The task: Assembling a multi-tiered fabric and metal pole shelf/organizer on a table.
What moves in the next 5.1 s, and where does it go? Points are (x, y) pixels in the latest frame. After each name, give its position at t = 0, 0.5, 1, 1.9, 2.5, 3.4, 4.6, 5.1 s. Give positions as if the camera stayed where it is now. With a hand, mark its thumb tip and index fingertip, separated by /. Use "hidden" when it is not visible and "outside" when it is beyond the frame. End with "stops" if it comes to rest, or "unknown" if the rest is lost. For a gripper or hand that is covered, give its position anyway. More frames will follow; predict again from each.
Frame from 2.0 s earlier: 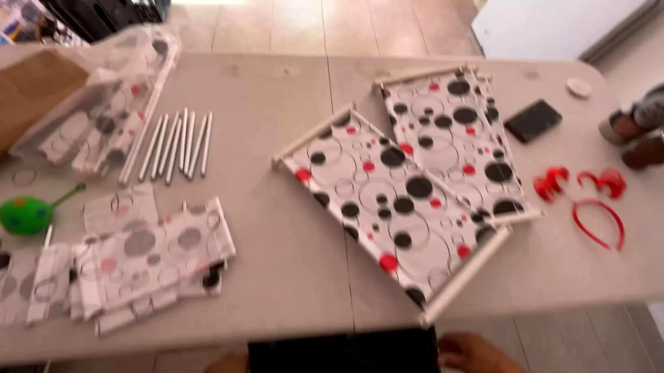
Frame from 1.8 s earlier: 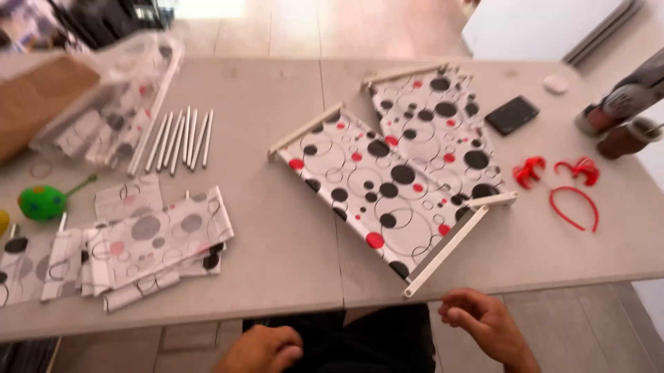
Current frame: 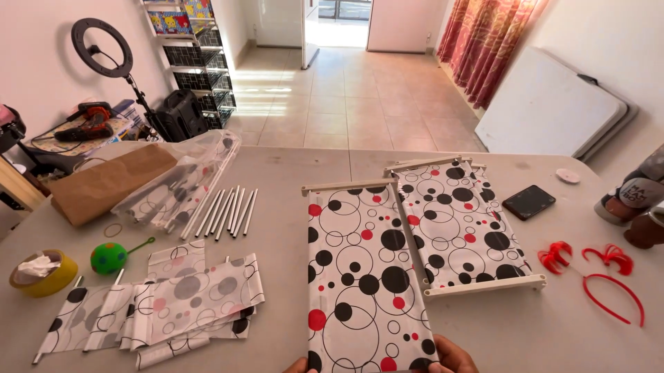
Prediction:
white fabric panel with black and red circles: (361, 280) (387, 274) outside (270, 320) (322, 304) (256, 349) (249, 302) (285, 247)
cream plastic end bracket: hidden outside outside (386, 290) (394, 221) (401, 353) (396, 330) (443, 325)
cream plastic end bracket: (349, 186) (274, 191) outside (145, 321) (144, 325) (143, 334) (135, 256) (200, 214)
right hand: (430, 362)/(415, 337) (576, 350)/(555, 331) (450, 360)/(445, 361) (391, 253)/(368, 260) (477, 287)/(427, 266) (397, 319)/(379, 281) outside (415, 307)/(420, 301)

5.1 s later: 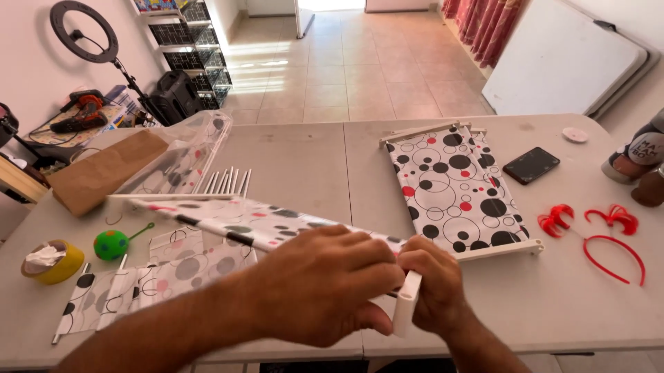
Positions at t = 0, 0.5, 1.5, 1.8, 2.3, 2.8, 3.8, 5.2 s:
white fabric panel with black and red circles: (259, 226) (188, 308) (221, 284) (219, 258) (267, 286) (233, 288) (204, 290) (206, 285)
cream plastic end bracket: (409, 295) (383, 303) (368, 291) (364, 238) (363, 242) (381, 260) (386, 303) (394, 301)
cream plastic end bracket: (176, 198) (15, 325) (101, 266) (100, 257) (115, 281) (129, 303) (45, 240) (39, 237)
left hand: (397, 332)/(387, 290) (367, 268)/(364, 261) (384, 271)/(342, 254) (363, 201)/(338, 188) (363, 204)/(343, 202) (364, 280)/(368, 270) (369, 295)/(338, 307) (400, 319)/(356, 305)
right hand: (390, 279)/(399, 272) (380, 296)/(357, 297) (384, 283)/(364, 237) (354, 311)/(374, 249) (350, 316)/(358, 284) (373, 284)/(375, 268) (377, 322)/(380, 320) (404, 328)/(375, 307)

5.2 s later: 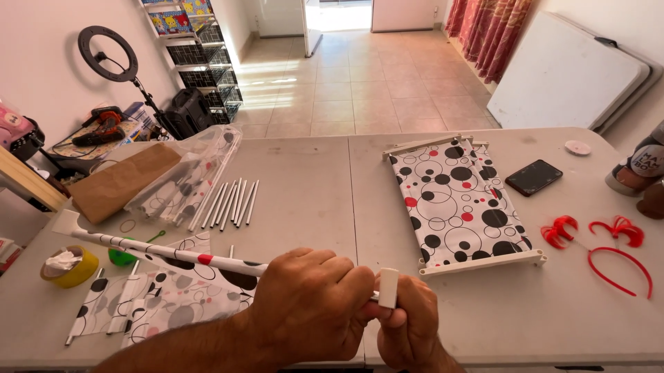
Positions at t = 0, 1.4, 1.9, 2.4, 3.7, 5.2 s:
white fabric panel with black and red circles: (213, 275) hidden hidden (111, 186) (352, 199) (367, 144)
cream plastic end bracket: (388, 292) (321, 203) (284, 170) (277, 158) stops
cream plastic end bracket: (68, 225) hidden hidden outside (214, 224) hidden
long silver metal rod: (228, 265) hidden hidden (172, 173) (366, 155) hidden
right hand: (396, 314)/(372, 300) (310, 176)/(305, 178) (279, 146)/(292, 146) (269, 139)/(258, 144) (439, 174)/(438, 175) (384, 173)/(382, 177)

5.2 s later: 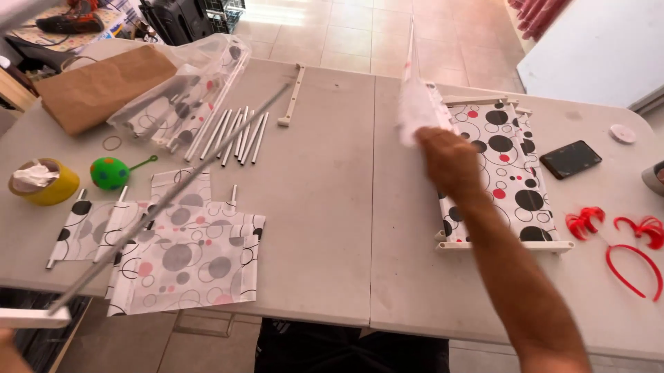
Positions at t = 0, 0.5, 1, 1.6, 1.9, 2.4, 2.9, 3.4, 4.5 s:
white fabric panel with black and red circles: (417, 98) (376, 132) (360, 134) stops
cream plastic end bracket: hidden (73, 324) (85, 289) (233, 220) (268, 204) (284, 258) (358, 200) (345, 191) (274, 180)
long silver metal rod: hidden (279, 264) (296, 256) (385, 240) (409, 255) (526, 210) (572, 216) (566, 159) (546, 140)
long silver metal rod: hidden (188, 163) (204, 152) (349, 91) (386, 106) (408, 219) (465, 251) (453, 246) (436, 213)
right hand: (426, 137)/(421, 141) (356, 182)/(356, 166) (359, 190)/(361, 170) (370, 281)/(380, 248) (393, 268)/(395, 252) (469, 210)/(475, 204) (387, 170)/(409, 210) (378, 147)/(393, 147) (442, 113)/(455, 116)

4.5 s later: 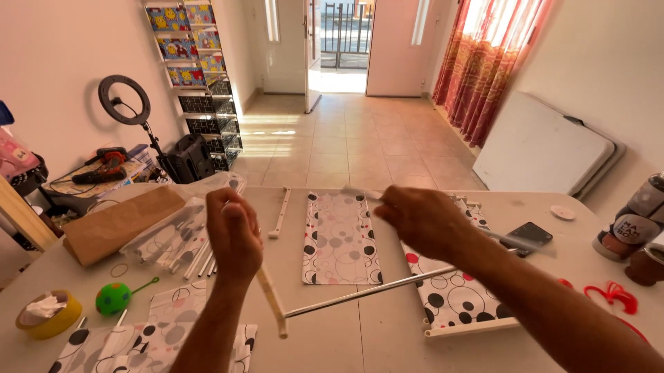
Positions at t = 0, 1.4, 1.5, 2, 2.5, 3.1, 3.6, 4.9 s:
cream plastic end bracket: (259, 275) outside outside outside (174, 372) (262, 309) (260, 315) (165, 344)
long silver metal rod: (451, 222) (344, 245) (315, 258) (284, 255) (280, 248) stops
long silver metal rod: (389, 287) (277, 318) (277, 311) (294, 310) (332, 318) (389, 323) (408, 293) (347, 285)
left hand: (227, 208)/(243, 202) outside outside outside (111, 295)/(132, 303) outside/(314, 311) (277, 320)/(285, 297) (180, 343)/(191, 324)
right hand: (380, 212)/(392, 213) (374, 292)/(345, 266) (333, 292)/(314, 274) (286, 289)/(284, 285) (314, 353)/(309, 323) (391, 308)/(422, 337) (381, 297)/(409, 302) (363, 253)/(357, 254)

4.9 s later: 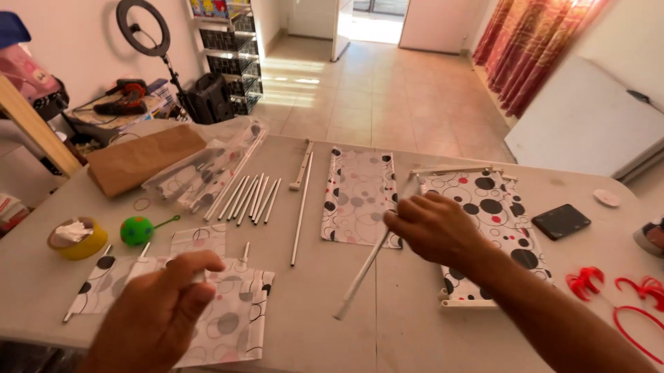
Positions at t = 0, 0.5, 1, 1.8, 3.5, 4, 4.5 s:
cream plastic end bracket: (192, 285) (160, 323) (215, 248) (291, 149) hidden hidden hidden
long silver metal rod: (376, 249) (319, 211) (314, 203) stops
brown mate cup with metal straw: outside outside outside outside outside outside (595, 359)
left hand: (208, 286)/(217, 268) (172, 321)/(179, 306) (204, 213)/(192, 181) (298, 163)/(291, 161) unknown
right hand: (395, 218)/(389, 218) (327, 214)/(322, 213) (283, 258)/(273, 254) (366, 299)/(359, 283) outside outside (559, 351)/(605, 340)

